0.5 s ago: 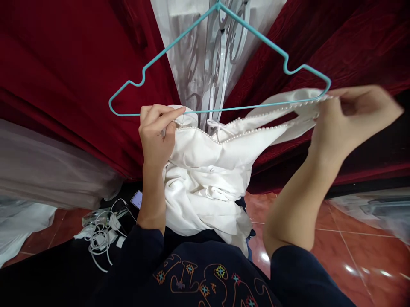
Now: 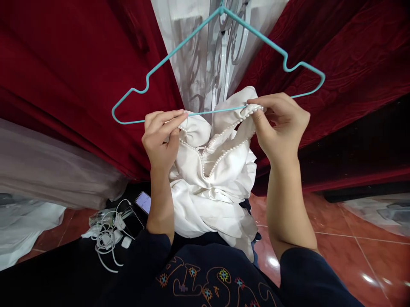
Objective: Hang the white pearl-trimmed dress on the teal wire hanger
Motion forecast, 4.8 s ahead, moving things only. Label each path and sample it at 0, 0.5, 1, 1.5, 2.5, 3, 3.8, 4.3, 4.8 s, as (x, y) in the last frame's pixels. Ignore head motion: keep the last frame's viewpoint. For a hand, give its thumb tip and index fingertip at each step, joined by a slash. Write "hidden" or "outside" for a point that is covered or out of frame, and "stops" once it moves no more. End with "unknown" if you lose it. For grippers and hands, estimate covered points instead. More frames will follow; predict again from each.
white pearl-trimmed dress: (211, 181) (199, 176) (202, 175) (204, 176) (209, 162) (204, 167) (207, 169) (206, 167) (205, 165)
teal wire hanger: (219, 70) (234, 69) (232, 68) (230, 69) (222, 64) (217, 68) (222, 70) (216, 69) (217, 69)
left hand: (173, 125)/(187, 117) (99, 120)/(98, 101) (98, 97)/(111, 67) (155, 59)/(151, 51) (149, 90)/(163, 67) (148, 87)/(148, 66) (163, 138)/(161, 134) (185, 126)/(159, 97) unknown
right hand: (254, 108)/(248, 104) (261, 116)/(258, 108) (259, 116)/(256, 109) (256, 118)/(253, 112) (369, 26)/outside (234, 105)/(234, 107) (236, 118)/(230, 119) (225, 120)/(222, 122) (223, 118)/(224, 120)

